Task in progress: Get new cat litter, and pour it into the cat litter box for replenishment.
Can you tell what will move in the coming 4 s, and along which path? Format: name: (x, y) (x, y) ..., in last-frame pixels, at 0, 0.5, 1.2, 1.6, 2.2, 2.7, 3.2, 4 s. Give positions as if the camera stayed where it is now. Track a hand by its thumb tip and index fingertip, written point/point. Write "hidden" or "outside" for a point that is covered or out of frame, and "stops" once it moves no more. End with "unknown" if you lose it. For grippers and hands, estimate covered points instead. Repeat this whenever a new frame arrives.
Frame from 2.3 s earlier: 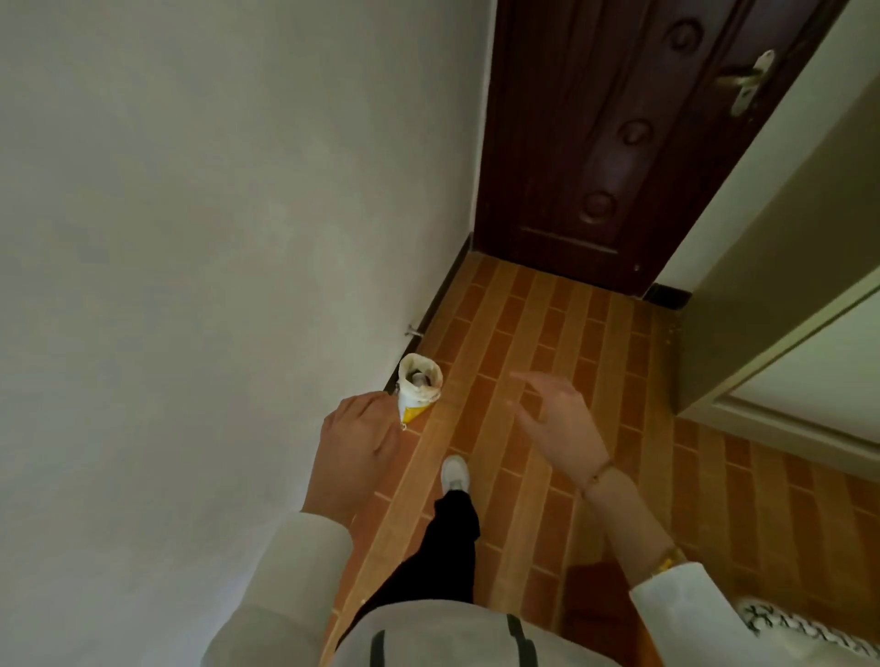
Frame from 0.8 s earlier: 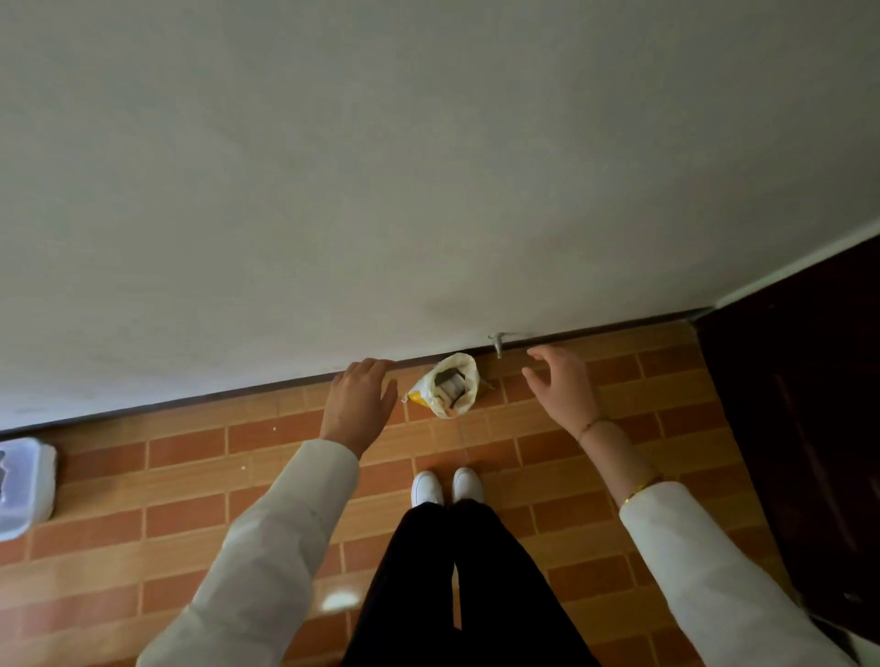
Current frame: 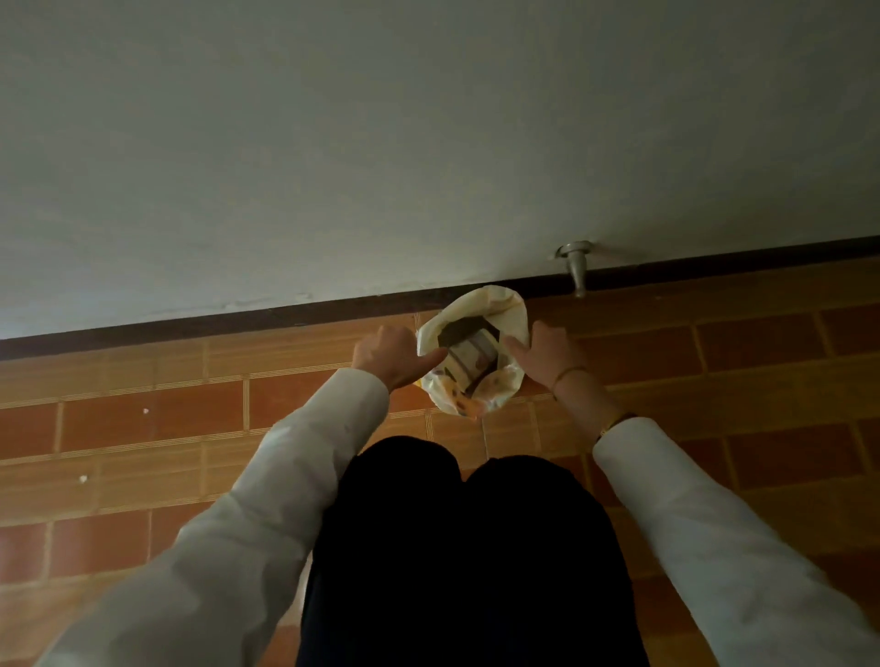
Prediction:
left hand: (449, 343)/(407, 367) (401, 336)/(388, 369) unknown
right hand: (505, 334)/(529, 344) (536, 336)/(532, 353) unknown

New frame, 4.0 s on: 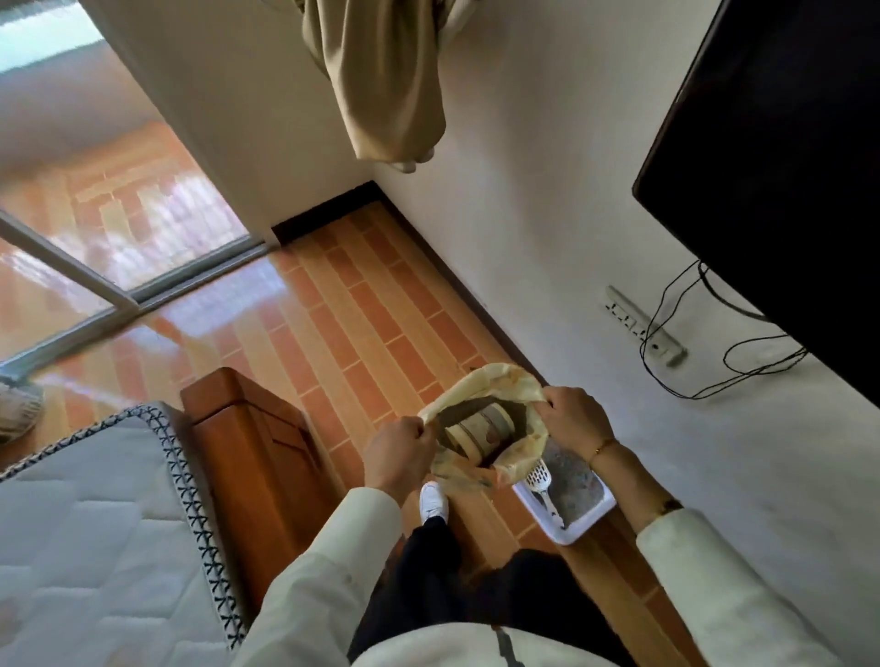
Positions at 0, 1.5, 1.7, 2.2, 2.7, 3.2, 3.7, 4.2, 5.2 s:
open yellow-white cat litter bag: (484, 426) (469, 383) (469, 384) (469, 389) (470, 389) (475, 394) (487, 403) stops
patterned paper cup: (481, 432) (468, 387) (468, 387) (471, 388) (471, 386) (473, 394) (485, 401) (510, 416) (543, 434)
left hand: (432, 418)/(431, 450) (452, 384)/(444, 396) (453, 387)/(445, 393) (456, 395)/(449, 399) (455, 395)/(448, 399) (462, 394)/(455, 402) (473, 397)/(467, 405) (477, 405)/(469, 411) (477, 405)/(470, 412)
right hand: (538, 398)/(542, 405) (489, 372)/(494, 374) (475, 380)/(482, 380) (463, 400)/(482, 381) (461, 396)/(479, 377) (470, 393)/(479, 389) (486, 399)/(493, 403) (514, 420)/(516, 419) (532, 444)/(561, 432)

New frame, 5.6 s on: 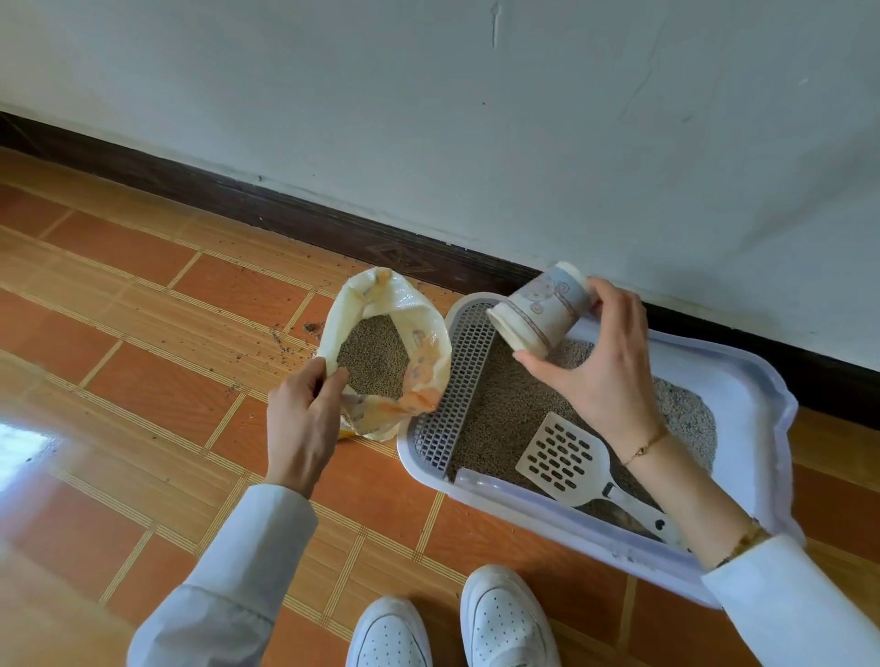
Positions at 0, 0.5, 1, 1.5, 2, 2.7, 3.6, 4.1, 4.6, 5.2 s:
open yellow-white cat litter bag: (382, 355) (364, 352) (363, 339) (367, 345) (374, 346) (385, 356) (388, 357) (387, 356) (370, 354) (360, 340)
patterned paper cup: (540, 311) (373, 336) (367, 341) (370, 353) (383, 339) (538, 384) (590, 348) (576, 314) (389, 322) (362, 346)
left hand: (344, 369)/(327, 400) (335, 368)/(323, 397) (334, 351)/(318, 375) (333, 364)/(317, 390) (338, 360)/(323, 389) (350, 367)/(338, 399) (349, 365)/(339, 395) (350, 364)/(337, 397) (341, 368)/(323, 401) (330, 356)/(315, 383)
right hand: (516, 353)/(582, 287) (374, 380)/(383, 295) (388, 362)/(381, 322) (359, 381)/(383, 341) (396, 335)/(409, 334) (529, 419)/(563, 351) (574, 394)/(622, 309) (556, 362)/(614, 279) (385, 368)/(406, 283) (378, 351)/(373, 314)

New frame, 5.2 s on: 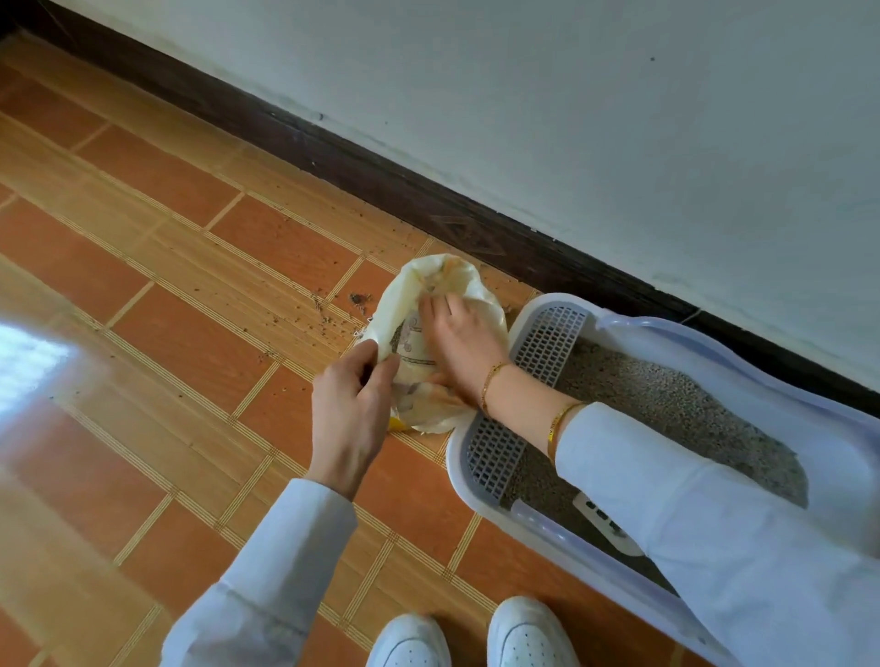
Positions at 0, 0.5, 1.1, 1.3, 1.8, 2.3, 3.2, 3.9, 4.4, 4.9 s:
open yellow-white cat litter bag: (429, 344) (439, 349) (445, 362) (458, 366) (467, 374) (466, 372) (463, 370) (434, 363) (428, 355) (409, 338)
patterned paper cup: (419, 340) (431, 347) (528, 347) (597, 355) (660, 359) (696, 340) (694, 361) (449, 350) (419, 351) (419, 351)
left hand: (393, 358)/(372, 387) (393, 365)/(378, 395) (403, 368)/(382, 404) (419, 378)/(389, 413) (427, 388)/(402, 420) (428, 386)/(400, 418) (425, 384)/(398, 415) (402, 375)/(381, 415) (380, 380)/(361, 411) (345, 361)/(337, 400)
right hand: (435, 346)/(436, 303) (420, 373)/(447, 332) (560, 371)/(547, 354) (624, 383)/(625, 353) (635, 409)/(720, 336) (664, 384)/(765, 324) (669, 424)/(771, 331) (439, 387)/(468, 306) (466, 294)/(486, 279) (461, 291)/(475, 303)

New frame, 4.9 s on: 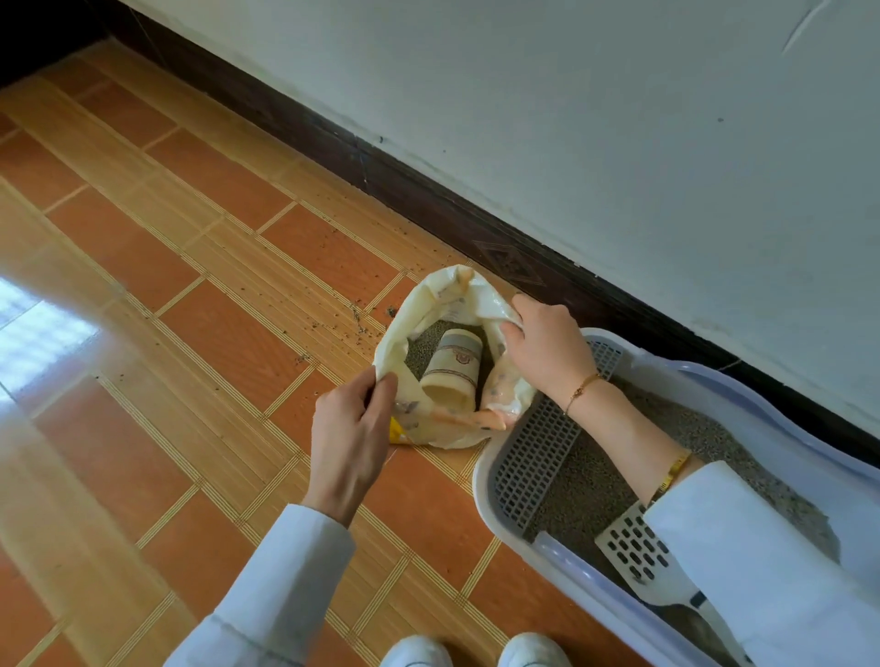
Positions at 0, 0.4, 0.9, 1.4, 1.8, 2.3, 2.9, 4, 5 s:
open yellow-white cat litter bag: (451, 359) (427, 362) (325, 230) hidden hidden hidden hidden hidden hidden
patterned paper cup: (452, 369) (426, 349) hidden hidden hidden hidden hidden hidden hidden
left hand: (390, 376)/(377, 413) (318, 338)/(332, 375) unknown
right hand: (504, 319)/(517, 332) (493, 292)/(502, 299) unknown

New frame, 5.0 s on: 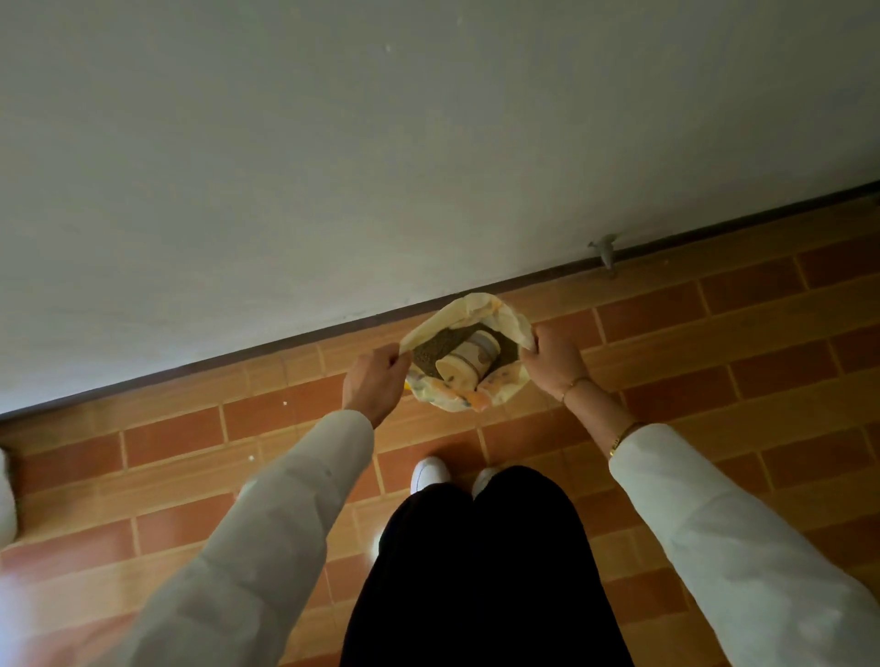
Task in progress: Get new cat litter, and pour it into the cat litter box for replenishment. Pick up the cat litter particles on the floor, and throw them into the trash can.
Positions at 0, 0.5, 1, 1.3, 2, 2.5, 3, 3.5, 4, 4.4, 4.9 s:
left hand: (407, 351)/(407, 375) (420, 346)/(420, 359) (412, 340)/(407, 322) (332, 330)/(322, 262) unknown
right hand: (523, 347)/(522, 347) (507, 342)/(510, 342) (514, 328)/(524, 315) (590, 304)/(601, 237) unknown

